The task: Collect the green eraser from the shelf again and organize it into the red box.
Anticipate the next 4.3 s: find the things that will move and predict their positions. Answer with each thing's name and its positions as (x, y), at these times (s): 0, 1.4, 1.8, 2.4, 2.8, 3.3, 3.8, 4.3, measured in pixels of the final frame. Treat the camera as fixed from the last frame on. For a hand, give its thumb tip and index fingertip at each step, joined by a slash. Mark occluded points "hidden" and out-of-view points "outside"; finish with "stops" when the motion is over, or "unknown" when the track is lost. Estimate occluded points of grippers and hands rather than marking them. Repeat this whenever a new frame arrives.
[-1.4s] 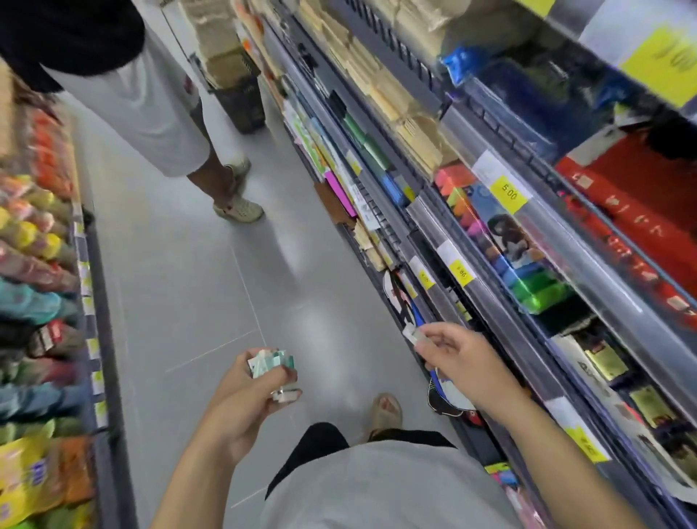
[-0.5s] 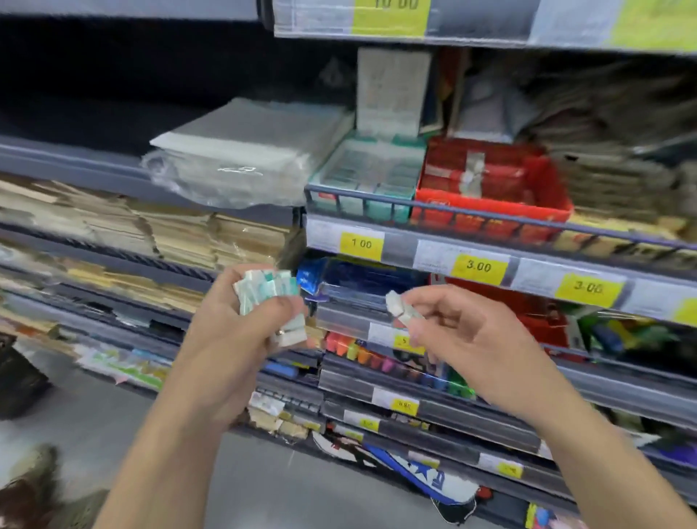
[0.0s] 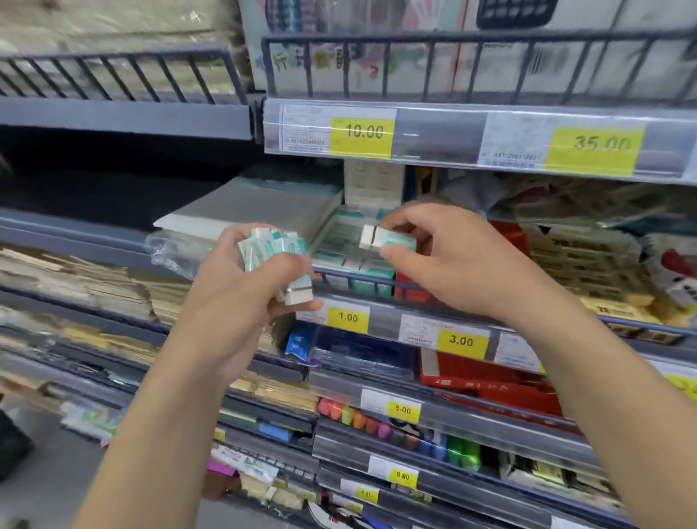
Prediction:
bunch of green and white erasers: (276, 260) (275, 215) (279, 215) (260, 205) (248, 204) (254, 206) (265, 218) (256, 210)
green and white eraser: (387, 240) (371, 275) (373, 271) hidden hidden hidden hidden hidden
green and white eraser: hidden hidden hidden (313, 195) (332, 263) (319, 265) hidden hidden
green and white eraser: hidden hidden hidden hidden hidden hidden (287, 215) (309, 216)
left hand: (310, 267)/(286, 238) (297, 223)/(288, 200) (302, 223)/(292, 201) (294, 200)/(277, 192) (274, 202)/(262, 189) (281, 204)/(271, 193) (298, 233)/(287, 207) (289, 216)/(275, 202)
right hand: (384, 242)/(377, 226) (375, 258)/(351, 269) (383, 245)/(358, 265) (308, 208)/(317, 217) (332, 259)/(329, 255) (320, 265)/(324, 263) (295, 208)/(291, 203) (322, 215)/(320, 203)

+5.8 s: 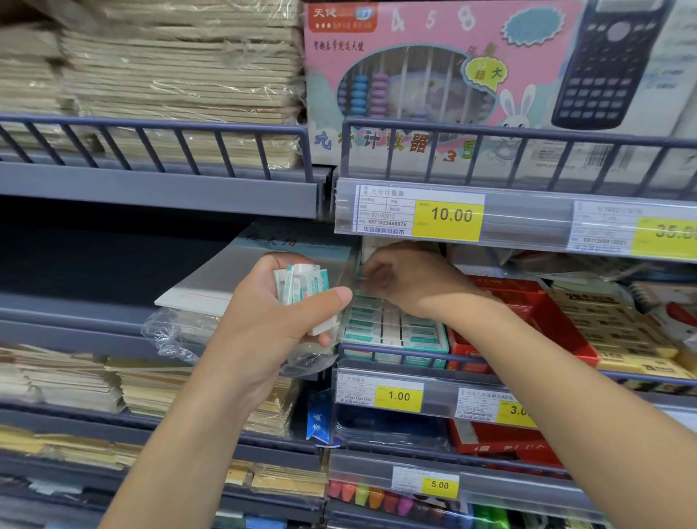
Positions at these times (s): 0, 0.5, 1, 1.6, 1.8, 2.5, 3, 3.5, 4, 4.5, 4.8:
bunch of green and white erasers: (303, 289) (313, 293) (298, 284) (293, 276) (296, 273) (321, 281) (308, 278) (280, 273) (296, 272) (315, 277) (324, 284)
green and white eraser: hidden (339, 292) (357, 292) (420, 284) (412, 288) hidden hidden hidden hidden hidden hidden
green and white eraser: hidden hidden hidden hidden hidden (346, 283) (357, 290) (395, 282) (376, 299) hidden hidden
green and white eraser: hidden hidden hidden hidden hidden hidden hidden hidden hidden (343, 284) (354, 298)
left hand: (349, 295)/(317, 274) (372, 308)/(329, 275) (343, 289)/(315, 271) (339, 274)/(310, 264) (344, 280)/(313, 265) (353, 283)/(343, 267) (349, 278)/(336, 267) (312, 261)/(303, 259) (319, 283)/(319, 261) (346, 276)/(340, 265) (360, 288)/(347, 282)
right hand: (357, 283)/(361, 282) (342, 284)/(339, 295) (366, 302)/(363, 279) (421, 278)/(414, 275) (414, 281)/(406, 278) (381, 271)/(364, 261) (367, 296)/(354, 270) (396, 289)/(401, 278) (376, 303)/(375, 303) (374, 277)/(360, 251) (364, 302)/(351, 269)

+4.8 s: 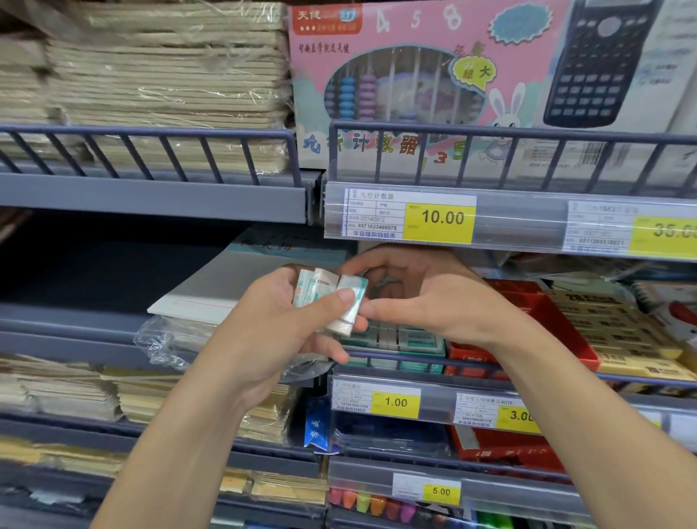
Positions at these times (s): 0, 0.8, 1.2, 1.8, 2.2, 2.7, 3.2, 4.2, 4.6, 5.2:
bunch of green and white erasers: (317, 289) (297, 276) (297, 282) (316, 288) (306, 291) (302, 289) hidden hidden hidden hidden
green and white eraser: (347, 303) (419, 286) (407, 304) hidden hidden hidden hidden hidden hidden hidden
green and white eraser: hidden hidden hidden (342, 294) (355, 293) (379, 299) (366, 316) hidden hidden hidden
green and white eraser: hidden hidden hidden hidden hidden hidden (300, 288) (380, 294) (393, 293) (407, 321)
left hand: (352, 293)/(341, 287) (324, 278)/(316, 288) (314, 280)/(307, 273) (346, 276)/(348, 286) (346, 283)/(350, 299) (312, 282)/(308, 287) (309, 276)/(318, 274) (378, 283)/(357, 273) (366, 275)/(364, 276) (401, 356)/(404, 348)
right hand: (357, 308)/(344, 274) (416, 286)/(414, 283) (411, 307)/(406, 307) (366, 283)/(352, 271) (375, 287)/(360, 258) (384, 294)/(388, 288) (368, 321)/(374, 316) (374, 303)/(363, 269) (392, 298)/(385, 278) (406, 314)/(402, 310)

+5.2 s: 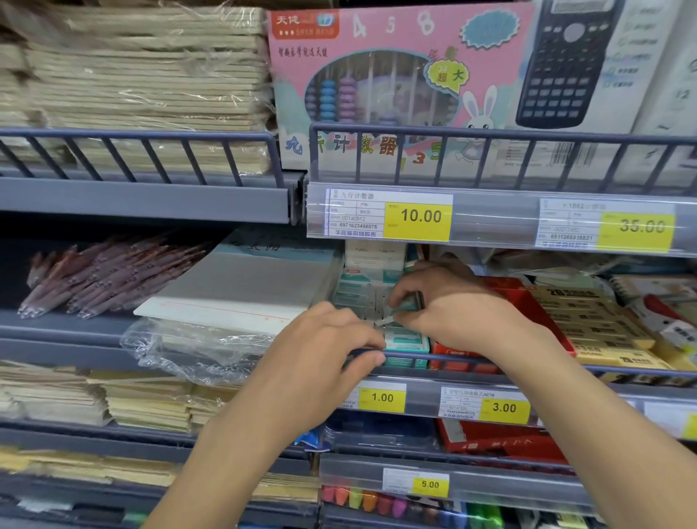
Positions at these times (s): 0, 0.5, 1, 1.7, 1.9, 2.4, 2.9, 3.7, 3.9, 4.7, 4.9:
left hand: (386, 352)/(389, 344) (361, 299)/(371, 281) (354, 311)/(381, 290) (458, 311)/(458, 283) (450, 303)/(448, 287) (449, 309)/(453, 283) (450, 309)/(453, 283) (604, 334)/(586, 315) (610, 344)/(596, 326) (606, 350)/(590, 329) (606, 350)/(593, 329)
right hand: (392, 311)/(388, 307) (389, 319)/(372, 291) (388, 316)/(369, 298) (478, 299)/(470, 282) (476, 299)/(468, 286) (491, 278)/(491, 271) (499, 287)/(496, 294) (613, 332)/(592, 316) (631, 314)/(625, 320) (642, 337)/(603, 310) (632, 340)/(609, 313)

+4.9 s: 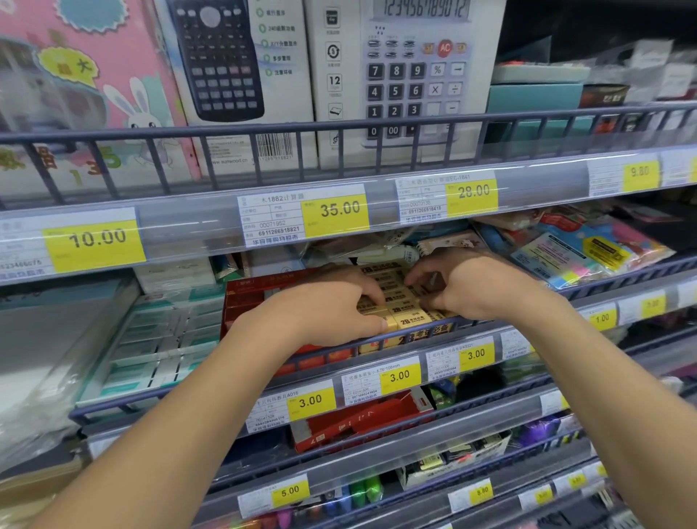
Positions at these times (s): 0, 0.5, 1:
left hand: (389, 317)/(388, 299) (399, 325)/(385, 294) (368, 342)/(357, 295)
right hand: (417, 300)/(402, 280) (415, 313)/(398, 289) (408, 335)/(389, 312)

